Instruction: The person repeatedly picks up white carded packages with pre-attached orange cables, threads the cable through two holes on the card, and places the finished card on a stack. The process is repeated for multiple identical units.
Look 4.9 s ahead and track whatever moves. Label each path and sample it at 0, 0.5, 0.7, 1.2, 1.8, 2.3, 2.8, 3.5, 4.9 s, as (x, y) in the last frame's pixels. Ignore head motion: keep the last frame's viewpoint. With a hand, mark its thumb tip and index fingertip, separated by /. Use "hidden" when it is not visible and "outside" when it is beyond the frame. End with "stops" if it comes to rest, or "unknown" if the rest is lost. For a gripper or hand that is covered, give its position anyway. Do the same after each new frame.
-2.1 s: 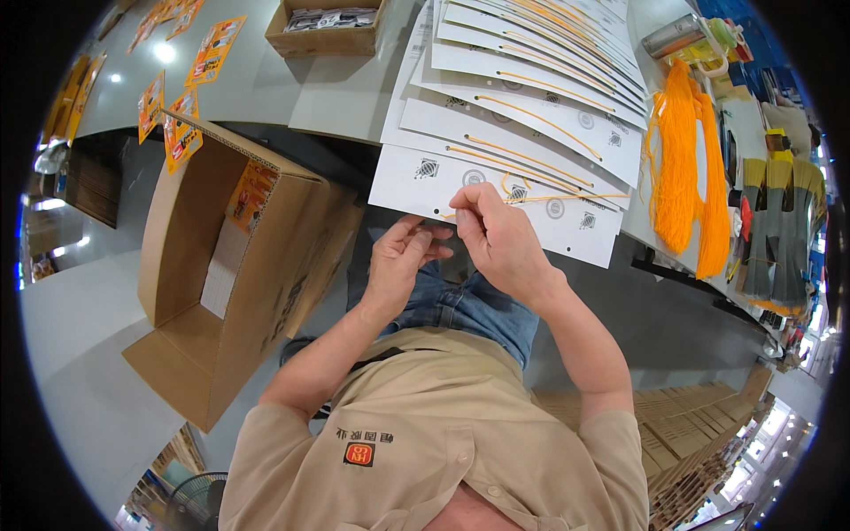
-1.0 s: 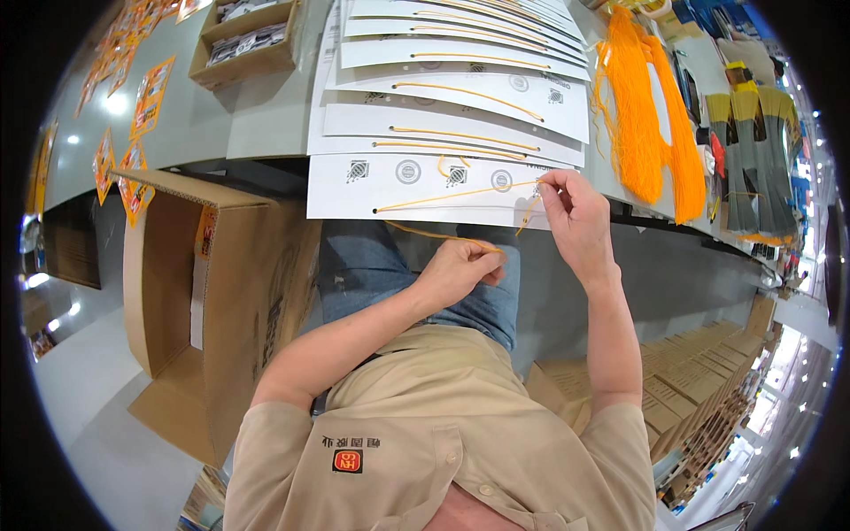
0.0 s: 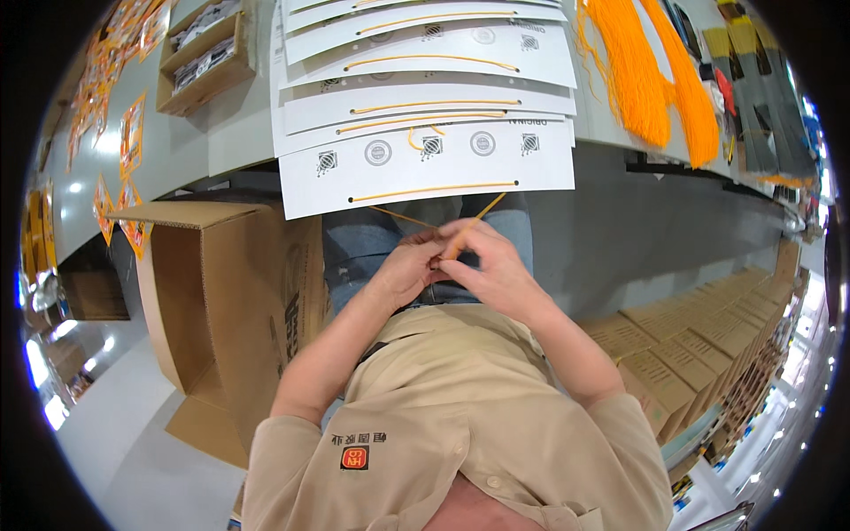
white printed card: (428, 170) (428, 170) (430, 170) (423, 176) (421, 111) stops
white printed card: hidden hidden hidden hidden (489, 128) (455, 151) (437, 157) stops
orange cord: (433, 190) (433, 192) (434, 197) (421, 204) (415, 95) stops
orange cord: hidden hidden hidden hidden (568, 76) (578, 91) (484, 136) (414, 202) (445, 192)
left hand: (454, 242)/(461, 242) (431, 214)/(432, 216) (432, 222)/(434, 226) (402, 205)/(410, 185) (394, 153)/(385, 106) (407, 186)/(407, 174) (433, 244)/(437, 231) (301, 263)/(306, 258) (469, 254)/(470, 265)
right hand: (454, 250)/(456, 240) (446, 245)/(446, 236) (447, 234)/(450, 224) (525, 223)/(528, 218) (584, 93)/(583, 84) (589, 149)/(595, 148) (392, 190)/(388, 176) (472, 226)/(472, 219) (460, 238)/(466, 232)

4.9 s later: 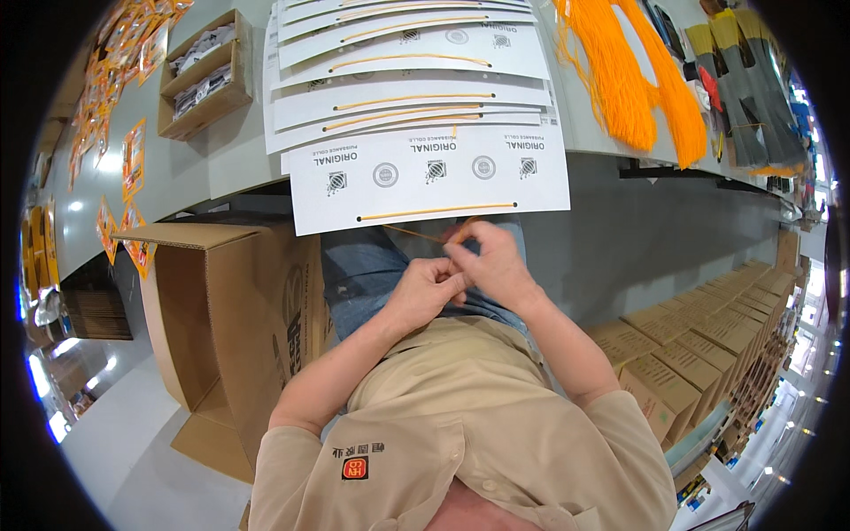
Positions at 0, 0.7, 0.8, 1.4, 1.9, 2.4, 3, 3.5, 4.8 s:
white printed card: (428, 179) (432, 181) (425, 182) (424, 99) (425, 114) (420, 108) (421, 133) (425, 126) (418, 123)
white printed card: hidden hidden hidden (463, 137) (463, 137) (463, 137) (445, 158) (452, 156) (426, 170)
orange cord: (437, 210) (440, 213) (430, 217) (425, 95) (424, 118) stops
orange cord: hidden hidden hidden (588, 98) (560, 88) (569, 104) (567, 103) (566, 100) (441, 136)
left hand: (463, 268)/(464, 279) (434, 226)/(438, 224) (424, 218)/(428, 220) (403, 98)/(405, 77) (394, 156)/(388, 134) (397, 162)/(384, 123) (405, 177)/(406, 159) (401, 174)/(400, 154) (355, 219)/(360, 197)
right hand: (453, 253)/(459, 248) (448, 250)/(457, 247) (447, 259)/(456, 254) (596, 128)/(590, 133) (583, 103)/(586, 100) (565, 145)/(572, 145) (564, 140)/(570, 143) (564, 139)/(568, 143) (366, 200)/(366, 191)

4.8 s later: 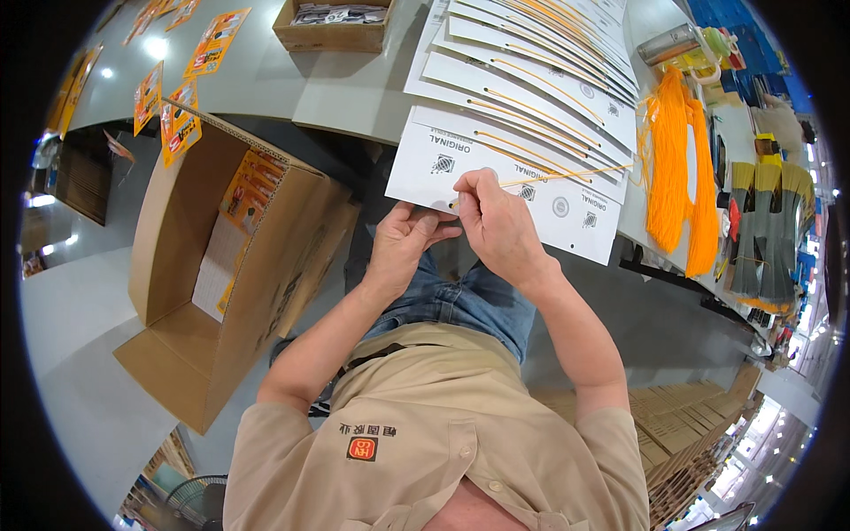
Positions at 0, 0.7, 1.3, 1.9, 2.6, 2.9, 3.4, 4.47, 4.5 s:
orange cord: (551, 178) (552, 179) (457, 233) (517, 196) (513, 207) (499, 206) (493, 209) (482, 213) (483, 212)
left hand: (433, 209)/(444, 192) (443, 213)/(450, 194) (322, 259)/(327, 273) (538, 251)/(541, 258) (537, 236)/(549, 237) (530, 284)/(529, 293) (484, 268)/(485, 273) (481, 259)/(486, 262) (481, 260)/(486, 262)
right hand: (462, 199)/(466, 191) (464, 201)/(470, 195) (531, 290)/(536, 290) (596, 209)/(596, 209) (597, 224)/(599, 221) (564, 264)/(567, 254) (514, 266)/(513, 264) (534, 256)/(532, 255) (539, 253)/(538, 252)

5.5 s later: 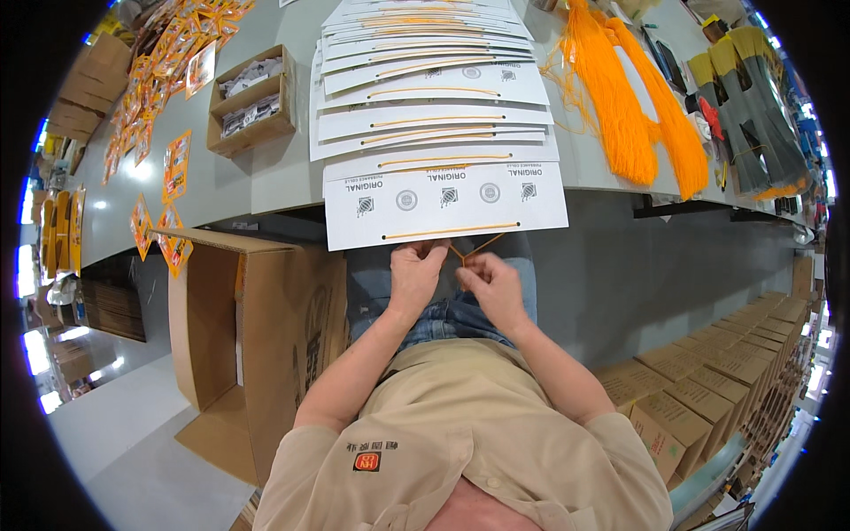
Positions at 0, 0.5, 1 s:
white printed card: (446, 204) (446, 204) (446, 165)
orange cord: (450, 231) (448, 231) (439, 168)
left hand: (443, 245)/(448, 251) (445, 242)/(450, 242) (407, 174)/(416, 157)
right hand: (457, 270)/(459, 264) (459, 269)/(467, 268) (522, 354)/(531, 347)

